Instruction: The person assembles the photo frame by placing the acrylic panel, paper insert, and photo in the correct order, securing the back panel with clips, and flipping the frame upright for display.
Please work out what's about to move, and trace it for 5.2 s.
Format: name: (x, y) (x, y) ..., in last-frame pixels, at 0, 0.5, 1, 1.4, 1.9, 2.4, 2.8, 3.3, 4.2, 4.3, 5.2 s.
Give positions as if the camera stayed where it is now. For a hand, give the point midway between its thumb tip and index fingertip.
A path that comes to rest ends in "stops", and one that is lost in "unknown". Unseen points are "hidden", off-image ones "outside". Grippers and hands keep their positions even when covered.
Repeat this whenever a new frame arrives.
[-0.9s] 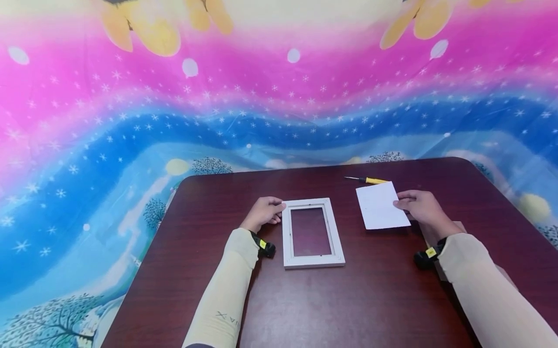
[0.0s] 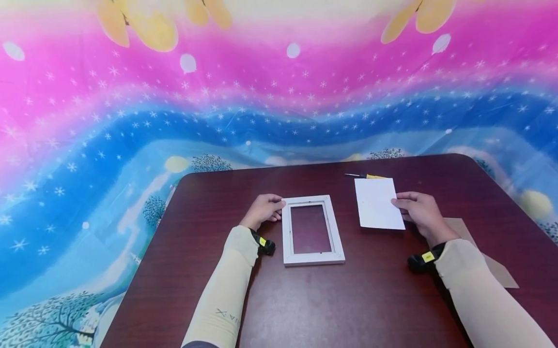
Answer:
white paper photo insert: (378, 204) (374, 205) (369, 206) (364, 205) (353, 206) (348, 206) (344, 207) (335, 209) (322, 214) (321, 214) (313, 223)
right hand: (397, 196) (393, 197) (388, 200) (382, 199) (371, 200) (365, 200) (361, 202) (352, 202) (339, 207) (338, 208) (330, 214)

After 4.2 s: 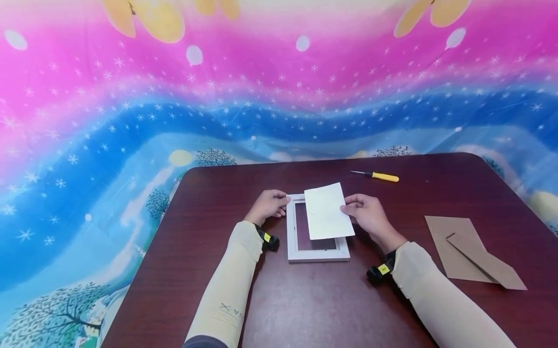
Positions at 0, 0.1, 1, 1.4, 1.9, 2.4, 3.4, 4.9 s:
white paper photo insert: (328, 212) (327, 212) (318, 220) stops
right hand: (345, 205) (344, 205) (335, 212) (334, 212) stops

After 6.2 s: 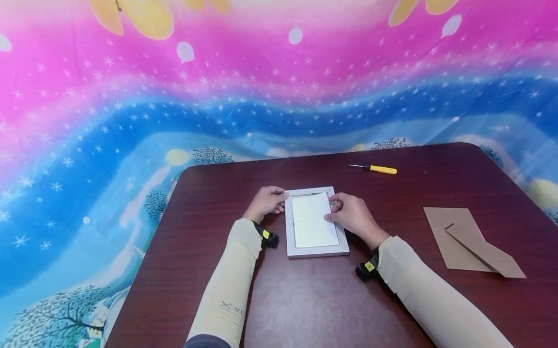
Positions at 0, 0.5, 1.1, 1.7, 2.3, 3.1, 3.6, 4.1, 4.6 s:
right hand: (331, 209) (330, 210) (332, 209) (330, 220) (330, 240) (328, 245) stops

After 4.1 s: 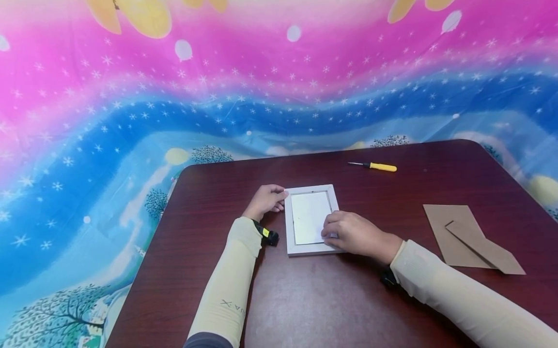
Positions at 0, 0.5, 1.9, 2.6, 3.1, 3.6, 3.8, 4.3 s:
right hand: (327, 241) (326, 242) (326, 243) (333, 242) (345, 240) (358, 235) (364, 233) (376, 225)

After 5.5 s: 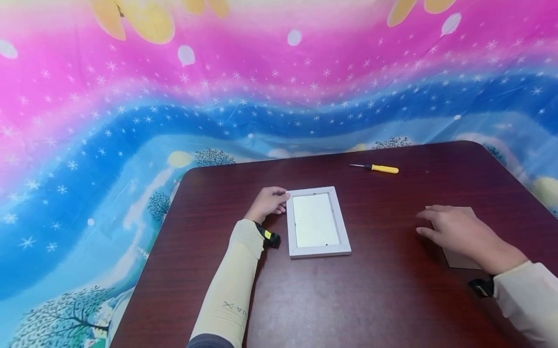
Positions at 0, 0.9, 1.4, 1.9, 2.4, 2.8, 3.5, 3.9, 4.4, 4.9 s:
brown back panel with stand: (460, 247) (460, 247) (460, 247) (460, 243) (460, 239) (459, 235) (454, 227) (450, 220) (448, 223) (445, 219)
right hand: (421, 226) (460, 230) (475, 242) unknown

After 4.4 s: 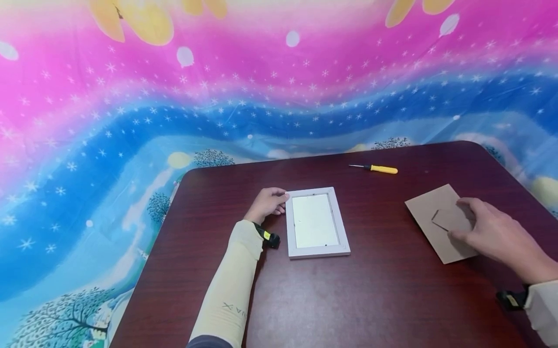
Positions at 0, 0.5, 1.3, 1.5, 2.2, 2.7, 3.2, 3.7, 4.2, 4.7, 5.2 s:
brown back panel with stand: (446, 223) (442, 219) (428, 216) (426, 216) (413, 211) (402, 212) (395, 212) (385, 214) (375, 214) (366, 217) (358, 218)
right hand: (458, 218) (456, 210) (449, 203) (448, 203) (438, 201) (427, 201) (420, 202) (409, 204) (397, 205) (388, 207) (379, 208)

